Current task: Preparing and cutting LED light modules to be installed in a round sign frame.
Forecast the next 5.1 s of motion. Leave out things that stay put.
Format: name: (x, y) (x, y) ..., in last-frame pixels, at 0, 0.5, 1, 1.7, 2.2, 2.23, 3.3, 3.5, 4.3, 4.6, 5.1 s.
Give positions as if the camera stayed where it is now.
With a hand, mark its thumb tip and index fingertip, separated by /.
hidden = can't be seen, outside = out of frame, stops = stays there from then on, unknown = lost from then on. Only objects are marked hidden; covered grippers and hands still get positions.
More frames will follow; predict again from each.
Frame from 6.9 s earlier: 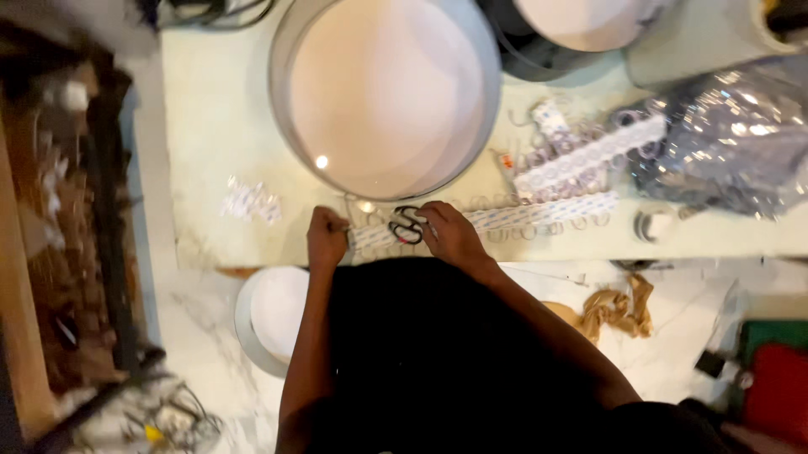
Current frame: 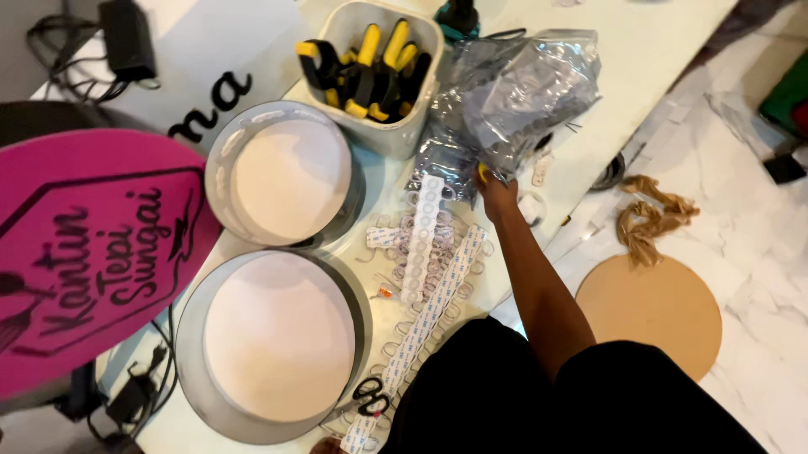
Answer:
yellow and black utility knife: (482, 173) (551, 285) (369, 408) (395, 425) (347, 447) (342, 445) outside outside outside outside outside
white LED module strip with blue-printed backing: (419, 334) (433, 359) (406, 377) (472, 423) (436, 406) (427, 404) (348, 372) (343, 374) stops
left hand: outside/(307, 448) (295, 393)/(294, 395) (269, 399)/(270, 403) (398, 393)/(390, 380) (345, 403)/(341, 397) (332, 408)/(325, 401) outside/(290, 451) outside outside outside outside/(291, 453)
right hand: (483, 169)/(501, 170) (546, 299)/(551, 290) (364, 401)/(361, 414) (381, 426)/(404, 428) (324, 449)/(346, 430) (320, 449)/(342, 432) outside outside outside outside outside

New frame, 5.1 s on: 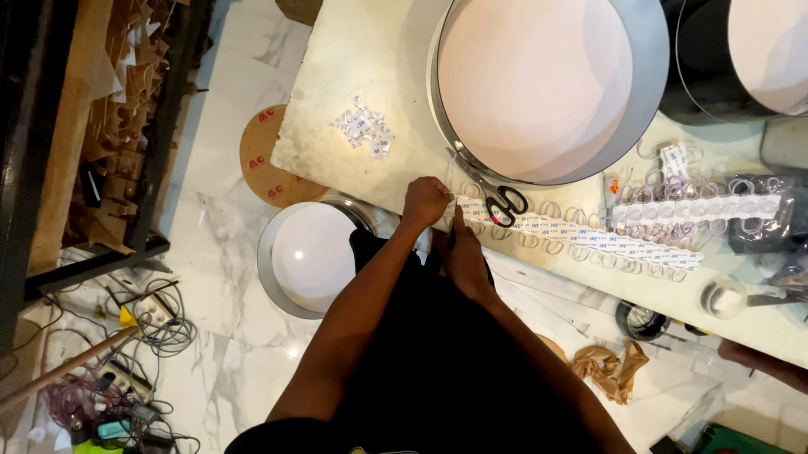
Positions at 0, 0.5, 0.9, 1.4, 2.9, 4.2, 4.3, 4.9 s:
black-handled scissors: (494, 195) (494, 195) (494, 195) (494, 195) (494, 195) (571, 237) (588, 250) (658, 198)
yellow and black utility knife: (451, 236) (457, 247) (468, 208) (473, 210) (531, 290) (635, 267) (647, 282) (651, 222)
white LED module strip with blue-printed backing: (573, 232) (572, 233) (570, 234) (575, 247) (597, 234) (636, 250) (651, 252) (576, 242)
left hand: (450, 193)/(446, 194) (451, 191)/(447, 192) (454, 209)/(446, 192) (450, 207)/(453, 196) (477, 190)/(484, 189) (531, 211)/(549, 211) (545, 221)/(564, 216) (471, 214)/(457, 204)
right hand: (440, 235)/(460, 206) (446, 248)/(458, 214) (454, 209)/(463, 185) (458, 213)/(458, 203) (525, 283)/(516, 255) (599, 249)/(596, 246) (612, 262)/(617, 260) (647, 218)/(666, 230)

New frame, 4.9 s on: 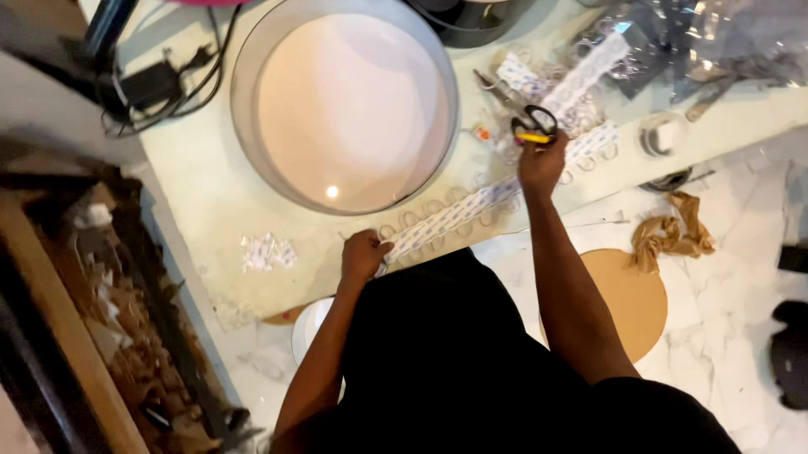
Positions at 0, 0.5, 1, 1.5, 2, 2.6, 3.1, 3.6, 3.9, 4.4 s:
yellow and black utility knife: (533, 136) (481, 217) (410, 248) (404, 254) (416, 259) (467, 173) (455, 142) (450, 147) stops
white LED module strip with blue-printed backing: (492, 197) (496, 187) (488, 190) (488, 191) (489, 189) (500, 185) (499, 186) (492, 186) (492, 184) (499, 182)
left hand: (394, 244)/(380, 244) (376, 234)/(379, 228) (382, 233)/(376, 232) (379, 233)/(379, 233) (380, 231)/(380, 233) (394, 240)/(385, 236) (393, 236)/(381, 227) (386, 232)/(380, 223) (383, 230)/(381, 228) (382, 233)/(383, 234)
right hand: (532, 131)/(555, 129) (460, 206)/(456, 194) (389, 244)/(384, 231) (386, 247)/(380, 233) (395, 257)/(393, 250) (450, 175)/(469, 168) (441, 163)/(457, 151) (407, 235)/(422, 239) (399, 235)/(400, 250) (399, 223)/(410, 242)

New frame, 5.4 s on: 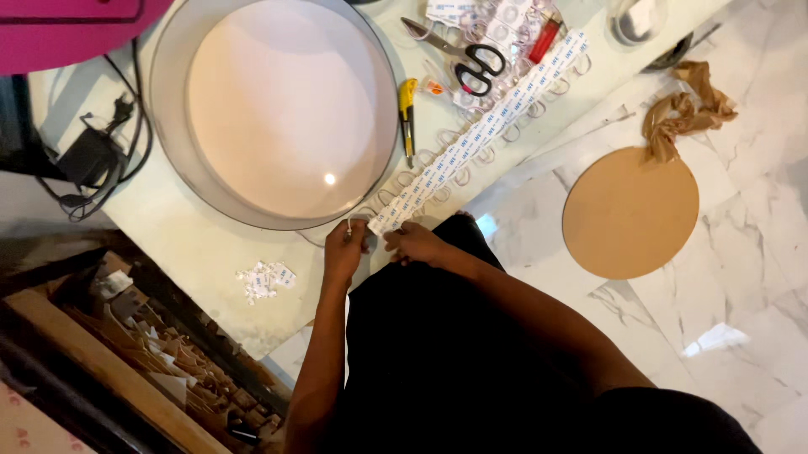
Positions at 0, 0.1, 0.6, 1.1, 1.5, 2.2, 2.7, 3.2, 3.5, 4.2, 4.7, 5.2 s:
yellow and black utility knife: (408, 120) (408, 120) (408, 120) (403, 116) (443, 165) (429, 220) (404, 226) (401, 233) (405, 235) (426, 195) (426, 184) (415, 205)
white LED module strip with blue-printed backing: (480, 135) (481, 137) (472, 147) (475, 143) (480, 130) (465, 148) (465, 156) (460, 159) (459, 159) (465, 156) stops
left hand: (360, 220)/(366, 225) (363, 225)/(368, 215) (376, 230)/(370, 227) (384, 226)/(372, 231) (385, 217)/(376, 216) (376, 230)/(372, 228) (377, 228)/(376, 227) (374, 231)/(374, 230) (372, 229)/(375, 229) (385, 228)/(381, 216) (375, 230)/(383, 221) (389, 227)/(365, 214)
right hand: (381, 235)/(390, 238) (386, 233)/(393, 238) (408, 174)/(423, 168) (401, 151)/(417, 147) (412, 182)/(417, 175) (403, 229)/(403, 215) (387, 229)/(383, 217) (381, 234)/(379, 221) (384, 237)/(386, 227) (404, 202)/(412, 215) (407, 192)/(404, 205) (395, 211)/(392, 200)

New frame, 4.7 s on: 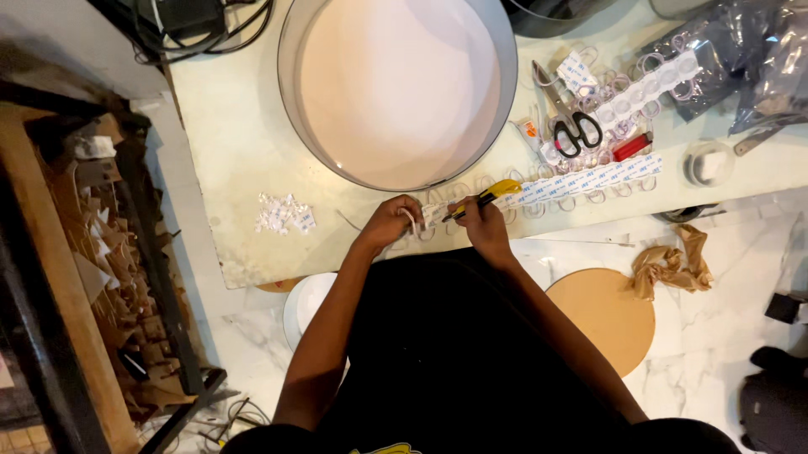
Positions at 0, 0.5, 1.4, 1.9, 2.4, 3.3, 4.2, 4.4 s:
yellow and black utility knife: (485, 198) (468, 211) (466, 231) (484, 211) (492, 199) (489, 194) (483, 209) (481, 211)
white LED module strip with blue-printed backing: (533, 192) (527, 192) (523, 193) (538, 192) (540, 191) (507, 197) (520, 194) (520, 194)
left hand: (409, 218)/(421, 213) (428, 220)/(409, 199) (428, 216)/(417, 210) (437, 222)/(433, 212) (454, 217)/(450, 209) (337, 231)/(331, 221) (445, 223)/(441, 215) (446, 225)/(443, 217)
right hand: (464, 196)/(452, 208) (447, 208)/(447, 197) (442, 232)/(447, 231) (452, 212)/(470, 212) (455, 210)/(473, 211) (458, 201)/(470, 209) (456, 211)/(460, 204) (454, 207)/(459, 199)

